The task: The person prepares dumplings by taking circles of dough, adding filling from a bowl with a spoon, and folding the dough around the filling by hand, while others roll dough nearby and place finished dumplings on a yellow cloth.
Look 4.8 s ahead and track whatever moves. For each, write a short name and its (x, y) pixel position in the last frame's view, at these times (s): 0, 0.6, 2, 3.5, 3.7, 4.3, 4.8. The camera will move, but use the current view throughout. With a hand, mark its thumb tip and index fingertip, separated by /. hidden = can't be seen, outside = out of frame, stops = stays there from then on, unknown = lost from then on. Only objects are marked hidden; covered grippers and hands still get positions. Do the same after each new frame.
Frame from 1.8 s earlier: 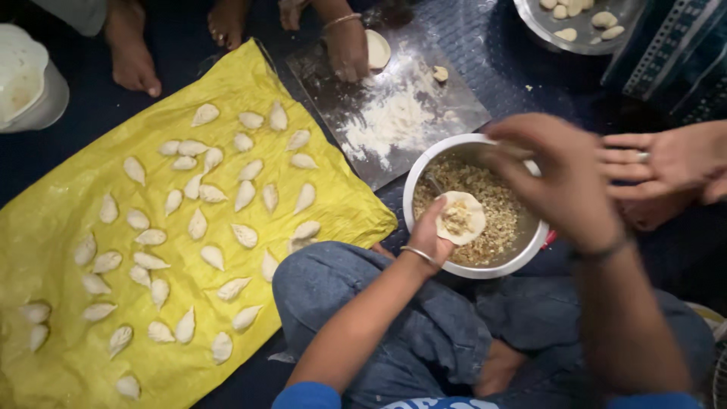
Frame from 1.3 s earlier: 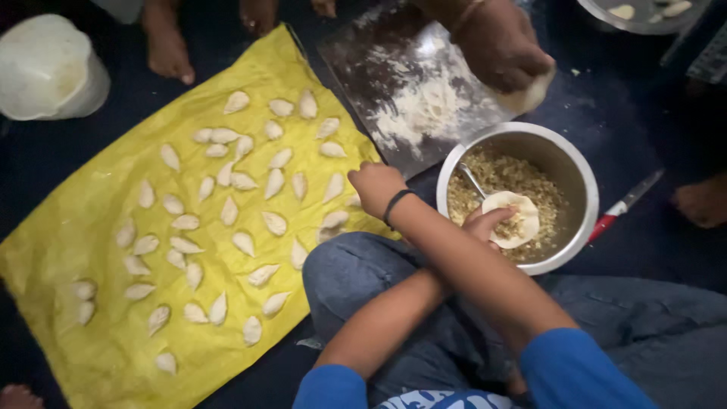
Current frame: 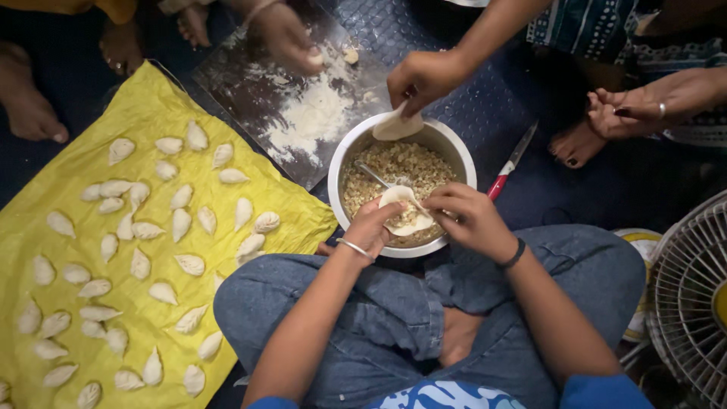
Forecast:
left hand: (400, 204)/(408, 196) (409, 210)/(414, 199) (412, 227)/(419, 212) (404, 222)/(419, 204) (405, 223)/(420, 203) (401, 231)/(418, 195) (405, 227)/(409, 191)
right hand: (438, 218)/(425, 203) (429, 215)/(430, 197) (424, 228)/(427, 207) (416, 225)/(418, 216) (416, 228)/(415, 217) (422, 234)/(419, 223) (418, 238)/(412, 227)

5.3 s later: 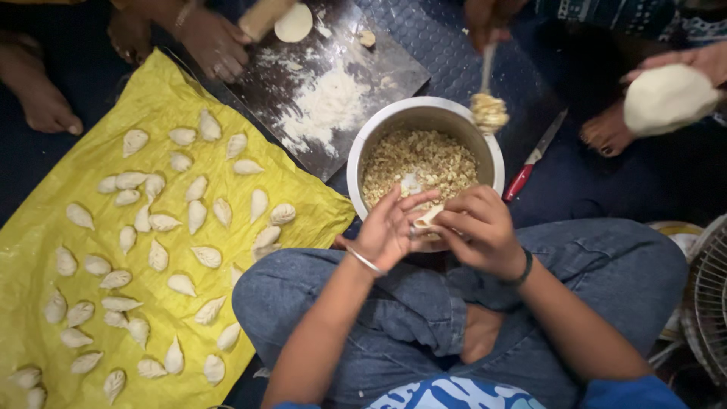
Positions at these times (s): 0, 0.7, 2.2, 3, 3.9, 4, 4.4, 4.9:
dough wrapper dumpling with filling: (428, 218) (418, 239) (400, 218) (305, 201) (313, 204) (313, 200) (307, 214) (307, 214)
metal spoon: (486, 80) (486, 80) (486, 80) (486, 80) (486, 80) (486, 80) (486, 80) (378, 178)
left hand: (399, 189)/(436, 193) (400, 190)/(452, 186) (372, 189)/(422, 171) (314, 190)/(301, 195) (323, 200)/(304, 217) (320, 195)/(303, 219) (305, 192)/(299, 202) (304, 184)/(299, 177)
right hand: (437, 230)/(438, 218) (424, 251)/(425, 235) (391, 282)/(385, 228) (496, 183)/(494, 172) (469, 194)/(469, 185) (466, 196)/(464, 187) (448, 203)/(447, 196) (386, 179)/(392, 175)

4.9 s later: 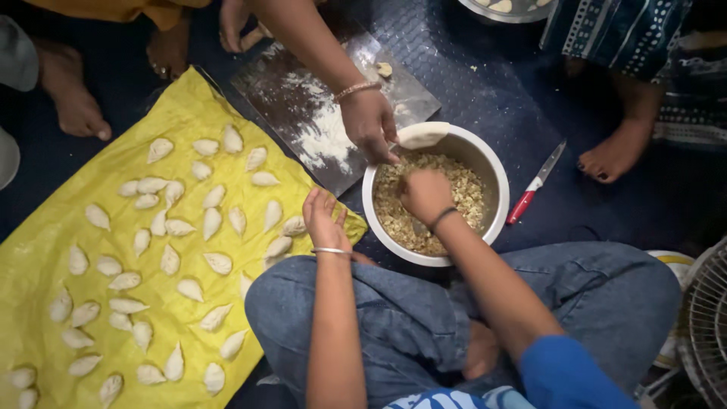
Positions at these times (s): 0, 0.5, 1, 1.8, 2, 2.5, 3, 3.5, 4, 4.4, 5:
round dough wrapper dumpling: (421, 135) (421, 135) (421, 135) (433, 142) (450, 227) (383, 214) (323, 199) (323, 179) (329, 170) (362, 181) (364, 178)
metal spoon: (403, 185) (475, 223) (454, 216) (462, 224) (454, 219) (439, 208) (428, 199) (419, 211) (409, 208) (419, 202) (416, 210)
left hand: (321, 193)/(315, 188) (331, 189)/(329, 182) (377, 150)/(361, 136) (432, 147)/(442, 116) (447, 216)/(452, 191) (362, 182)/(395, 184) (307, 195)/(316, 182) (315, 189)/(313, 165) (307, 170)/(323, 144) (345, 170)/(364, 156) (345, 172)/(359, 160)
right hand: (400, 192)/(406, 189) (497, 240)/(498, 230) (474, 239)/(470, 224) (485, 228)/(490, 195) (472, 240)/(464, 202) (441, 216)/(441, 197) (451, 217)/(451, 214) (420, 222)/(414, 230) (420, 213)/(410, 218) (428, 205)/(429, 209) (425, 210)/(412, 216)

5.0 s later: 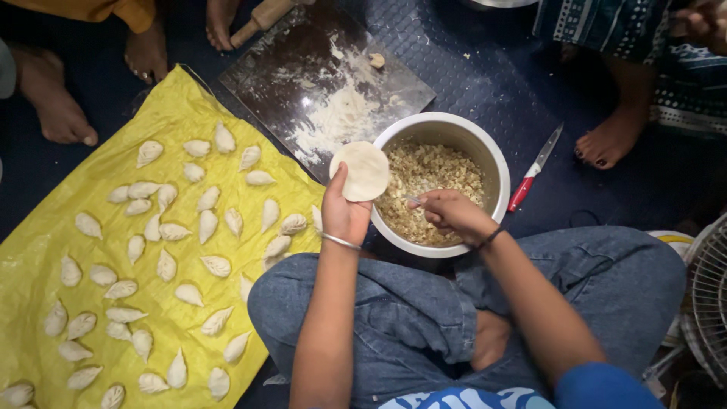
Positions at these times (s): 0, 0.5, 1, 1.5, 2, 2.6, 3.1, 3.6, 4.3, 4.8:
round dough wrapper dumpling: (360, 172) (395, 177) (400, 179) (400, 183) (414, 204) (421, 213) (423, 210) (422, 208) (431, 210) (430, 213)
metal spoon: (415, 202) (435, 174) (413, 190) (466, 155) (467, 167) (468, 181) stops
left hand: (341, 166)/(355, 153) (374, 168)/(394, 159) (379, 170)/(399, 161) (373, 168)/(399, 161) (397, 179)/(428, 182) (411, 186)/(439, 196) (427, 206)/(434, 199) (426, 204)/(432, 195) (433, 205)/(446, 195) (435, 220)/(445, 205)
right hand: (423, 202)/(410, 209) (451, 189)/(446, 178) (433, 230)/(423, 189) (480, 197)/(477, 165) (457, 218)/(457, 194) (454, 211)/(451, 201) (457, 221)/(449, 203) (454, 222)/(448, 210) (459, 212)/(461, 201) (449, 224)/(454, 206)

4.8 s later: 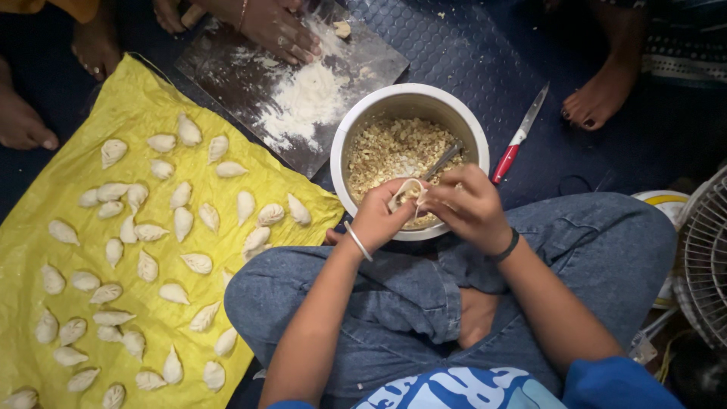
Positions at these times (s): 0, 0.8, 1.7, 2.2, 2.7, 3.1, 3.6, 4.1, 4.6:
round dough wrapper dumpling: (410, 197) (409, 202) (415, 211) (412, 202) (404, 232) (411, 241) (399, 232) (407, 251) (404, 233)
left hand: (416, 204)/(425, 187) (407, 200)/(422, 183) (413, 210)/(428, 194) (401, 203)/(421, 180) (394, 178)/(438, 174) (404, 184)/(447, 181) (362, 186)/(401, 169) (383, 195)/(436, 174) (370, 188)/(416, 174)
right hand: (427, 209)/(429, 191) (423, 219)/(421, 198) (427, 219)/(424, 197) (422, 220)/(417, 198) (417, 242)/(417, 230) (419, 248)/(420, 237) (400, 261)/(393, 241) (414, 256)/(411, 242) (404, 255)/(400, 238)

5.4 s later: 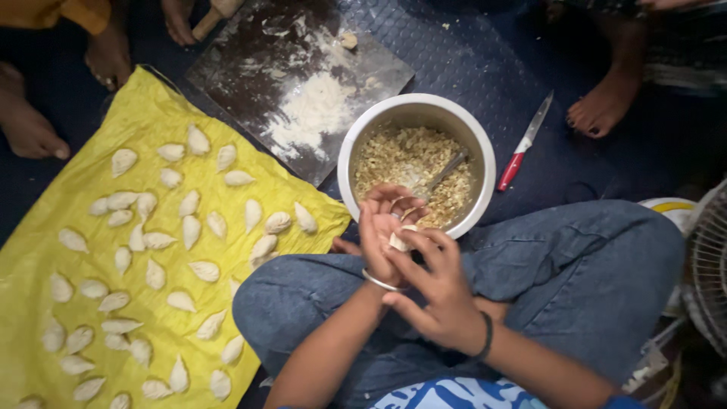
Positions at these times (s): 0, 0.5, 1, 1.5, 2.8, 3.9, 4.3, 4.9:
round dough wrapper dumpling: (402, 239) (401, 231) (401, 230) (312, 185) hidden hidden hidden hidden
metal spoon: (444, 174) (444, 174) (444, 174) (444, 174) (444, 174) (444, 174) (436, 184) (477, 177)
left hand: (363, 204)/(391, 187) (350, 211)/(362, 174) (339, 201)/(393, 165) (276, 182)/(303, 170) (305, 189)/(294, 174) (308, 174)/(310, 167) (303, 161)/(305, 156) (314, 166)/(316, 160)
right hand: (385, 299)/(386, 251) (378, 291)/(376, 239) (383, 299)/(373, 230) (457, 210)/(461, 180) (495, 178)/(491, 171) (484, 184)/(484, 173) (445, 173)/(449, 173) (514, 199)/(505, 183)

